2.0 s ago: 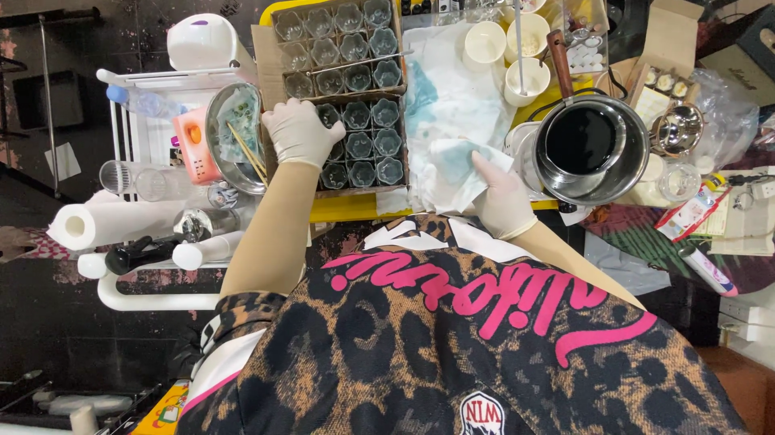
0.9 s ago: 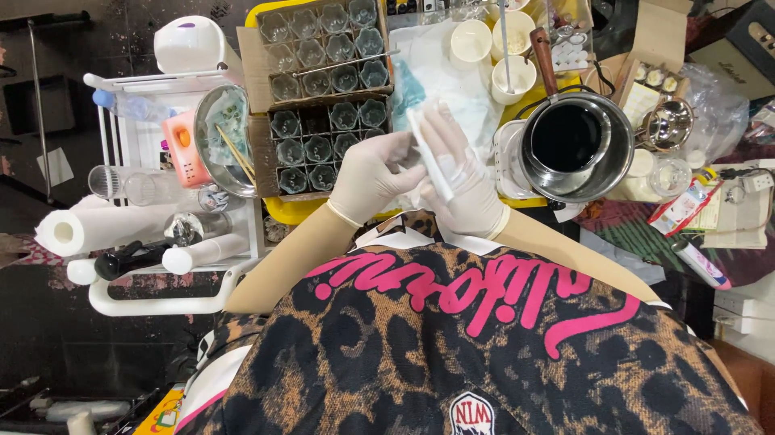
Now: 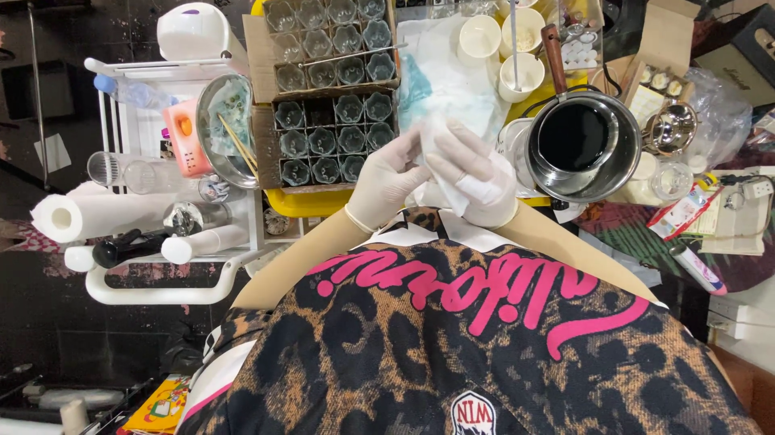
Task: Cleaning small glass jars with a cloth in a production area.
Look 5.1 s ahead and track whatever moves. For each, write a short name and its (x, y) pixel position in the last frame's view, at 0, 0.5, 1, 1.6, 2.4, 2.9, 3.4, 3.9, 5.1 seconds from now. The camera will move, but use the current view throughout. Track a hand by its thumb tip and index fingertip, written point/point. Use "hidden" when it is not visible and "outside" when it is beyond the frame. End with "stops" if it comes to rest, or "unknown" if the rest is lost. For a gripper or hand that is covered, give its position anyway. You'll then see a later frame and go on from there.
white cloth with blue stains: (444, 167) (467, 205) (443, 167) (447, 174) (434, 179) (461, 165) (458, 168) (452, 162) (429, 158)
small hexagonal glass jar: (418, 157) (407, 158) (417, 162) (441, 176) (376, 126) (326, 114) (322, 119) (341, 118) (341, 118)
small hexagonal glass jar: (322, 141) (322, 141) (322, 141) (322, 141) hidden hidden hidden (331, 146) (402, 156)
left hand: (432, 167)/(430, 124) (403, 186)/(420, 139) (421, 188)/(421, 142) (448, 197)/(452, 156) (398, 153)/(379, 110) (349, 125)/(319, 101) (344, 129)/(318, 109) (343, 154)/(316, 141) (411, 167)/(416, 146)
right hand: (433, 171)/(434, 152) (453, 204)/(446, 193) (476, 123)/(433, 122) (470, 128)/(443, 159) (452, 157)/(424, 144) (469, 183)/(455, 145) (464, 176)/(454, 161) (449, 200)/(452, 163) (440, 180)/(423, 140)

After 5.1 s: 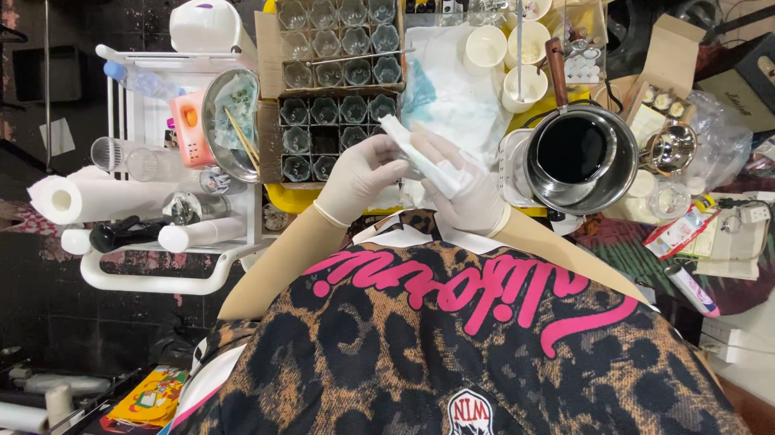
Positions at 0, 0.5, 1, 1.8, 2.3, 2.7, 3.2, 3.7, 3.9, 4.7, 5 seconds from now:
white cloth with blue stains: (420, 157) (447, 143) (433, 159) (452, 179) (471, 173) (479, 171) (487, 162) (496, 169) (493, 174) (461, 173) (477, 181)
small hexagonal glass jar: (394, 155) (416, 153) (423, 161) (492, 166) (446, 133) (368, 136) (413, 132) stops
small hexagonal glass jar: (325, 168) (325, 168) (325, 168) (325, 168) (325, 168) (325, 168) (325, 168) (373, 168) (372, 168) (461, 150) (470, 157)
left hand: (403, 166)/(409, 146) (388, 154)/(415, 143) (417, 160)/(429, 154) (456, 191)/(463, 156) (410, 170)/(400, 141) (364, 160)/(344, 135) (375, 184)/(346, 163) (379, 184)/(354, 164) (378, 186)/(353, 167) (453, 175)/(437, 113) (464, 185)/(463, 129)
right hand: (430, 180)/(415, 139) (484, 132)/(451, 122) (441, 189)/(427, 159) (491, 124)/(445, 124) (477, 155)/(465, 156) (488, 168)/(479, 152) (495, 181)/(489, 162) (505, 179)/(500, 157) (492, 193)/(493, 176) (486, 164)/(450, 153) (496, 163)/(459, 149)

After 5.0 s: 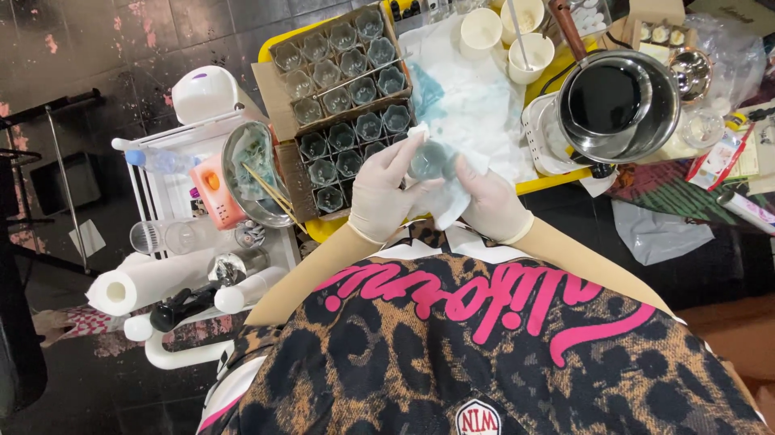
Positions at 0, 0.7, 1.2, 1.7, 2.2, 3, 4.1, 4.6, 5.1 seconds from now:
white cloth with blue stains: (451, 179) (434, 164) (448, 159) (441, 179) (448, 189) (429, 180) (428, 160) (447, 157) (435, 167)
small hexagonal glass jar: (426, 162) (397, 158) (404, 167) (432, 175) (441, 177) (410, 169) (401, 148) (392, 167) (398, 159)
left hand: (440, 185)/(423, 133) (416, 173)/(405, 139) (421, 186)/(402, 146) (447, 199)/(437, 158) (455, 202)/(429, 160) (440, 190)/(406, 134) (406, 174)/(394, 133) (413, 181)/(394, 146) (415, 172)/(400, 137)
right hand: (463, 158)/(426, 152) (440, 187)/(425, 147) (483, 142)/(438, 142) (468, 134)/(417, 149) (474, 129)/(423, 158) (434, 128)/(406, 154) (437, 126)/(403, 130) (449, 150)/(442, 127) (444, 157)/(426, 130)

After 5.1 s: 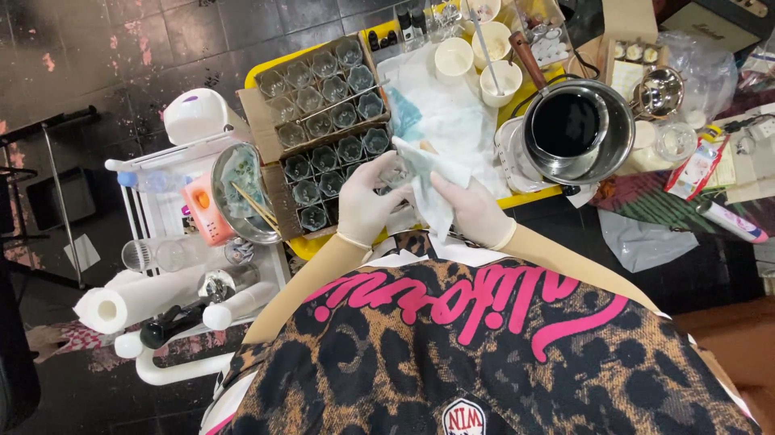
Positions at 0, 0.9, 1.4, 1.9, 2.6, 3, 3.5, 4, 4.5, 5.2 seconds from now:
white cloth with blue stains: (430, 184) (451, 170) (450, 171) (455, 180) (421, 178) (390, 161) (408, 185) (415, 194) (434, 214) (406, 164)
small hexagonal glass jar: (394, 176) (337, 203) (328, 206) stops
small hexagonal glass jar: (298, 167) (298, 167) (298, 167) (278, 166) (276, 190) (330, 186) (340, 179) (399, 202) (417, 206) (380, 176)
left hand: (411, 189)/(395, 155) (356, 212)/(336, 188) (316, 176)/(289, 159) (313, 166)/(285, 166) (332, 188)/(307, 167) (391, 182)/(359, 145) (379, 183)/(367, 146) (418, 224)/(423, 168) (434, 220)/(425, 165) (389, 172)/(396, 151)
right hand: (438, 174)/(421, 148) (453, 180)/(450, 150) (474, 156)/(448, 144) (468, 178)/(451, 164) (438, 172)/(417, 157) (398, 175)/(376, 144) (425, 211)/(400, 195) (431, 152)/(400, 157) (441, 141)/(406, 170) (412, 179)/(390, 154)

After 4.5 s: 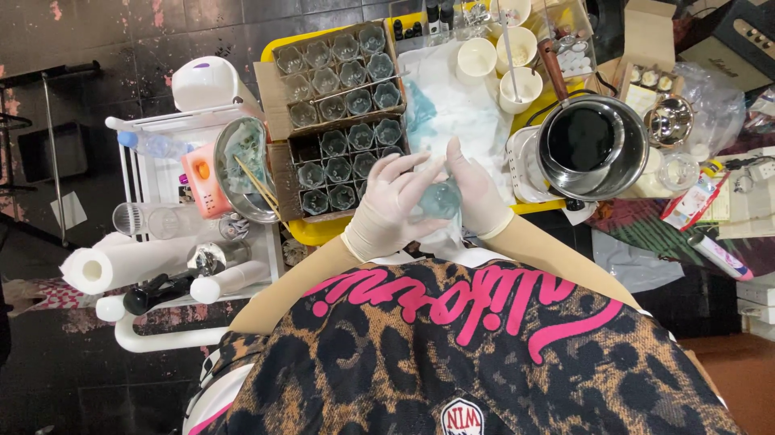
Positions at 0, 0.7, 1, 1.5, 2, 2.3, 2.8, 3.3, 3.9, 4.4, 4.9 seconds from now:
white cloth with blue stains: (443, 211) (421, 158) (416, 178) (447, 184) (477, 158) (474, 164) (459, 166) (454, 175) (440, 157) (419, 154) (432, 157)
small hexagonal glass jar: (440, 199) (400, 166) (389, 160) (371, 149) (295, 133) (302, 140) stops
small hexagonal glass jar: (311, 175) (311, 175) (311, 175) (311, 175) (311, 175) (311, 175) (311, 175) (298, 169) (295, 163) (394, 156) (408, 157)
left hand: (443, 218)/(442, 161) (404, 164)/(410, 144) (381, 163)/(421, 153) (334, 144)/(384, 132) (324, 133)/(295, 123) (331, 146)/(296, 132) (301, 143)/(287, 149) (317, 177)/(282, 163) (315, 164)/(280, 139) (419, 168)/(394, 130) (424, 175)/(402, 134)
right hand: (459, 139)/(419, 164) (425, 174)/(407, 145) (420, 198)/(400, 178) (430, 207)/(416, 196) (473, 164)/(464, 145) (474, 170)/(466, 150) (476, 160)/(458, 147) (465, 165)/(447, 157) (445, 177)/(439, 157) (418, 164)/(411, 127) (420, 179)/(420, 141)

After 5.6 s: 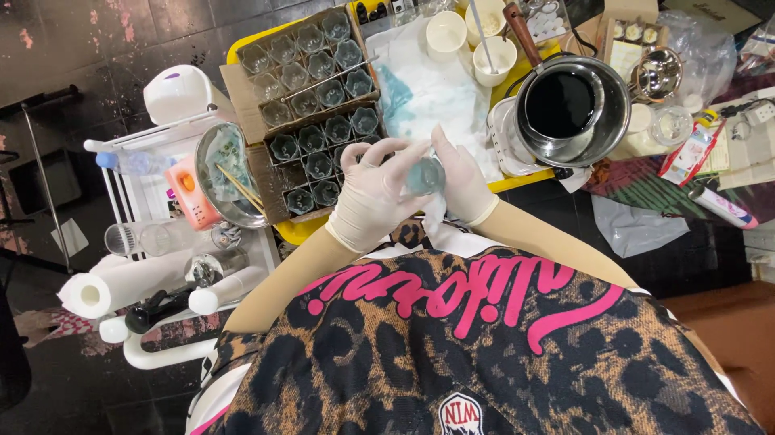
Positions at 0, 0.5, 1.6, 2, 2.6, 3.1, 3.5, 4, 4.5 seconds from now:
white cloth with blue stains: (432, 199) (464, 201) (540, 214) (534, 212) (534, 209) (546, 207) (556, 197) (490, 173) (423, 183)
small hexagonal glass jar: (423, 175) (420, 170) (456, 183) (458, 189) (454, 188) (454, 188) (445, 182) (432, 171) hidden
left hand: (427, 202)/(429, 145) (425, 191)/(419, 132) (451, 200)/(454, 133) (454, 207)/(460, 139) (452, 207)/(454, 141) (454, 206)/(455, 142) (451, 202)/(445, 138) (445, 191)/(437, 142) (412, 179)/(408, 147)
right hand: (443, 128)/(406, 154) (476, 187)/(465, 197) (559, 188)/(559, 170) (559, 186)/(562, 162) (557, 173)/(549, 172) (552, 174)/(561, 171) (538, 182)/(575, 186) (488, 181)/(474, 161) (432, 209)/(414, 183)

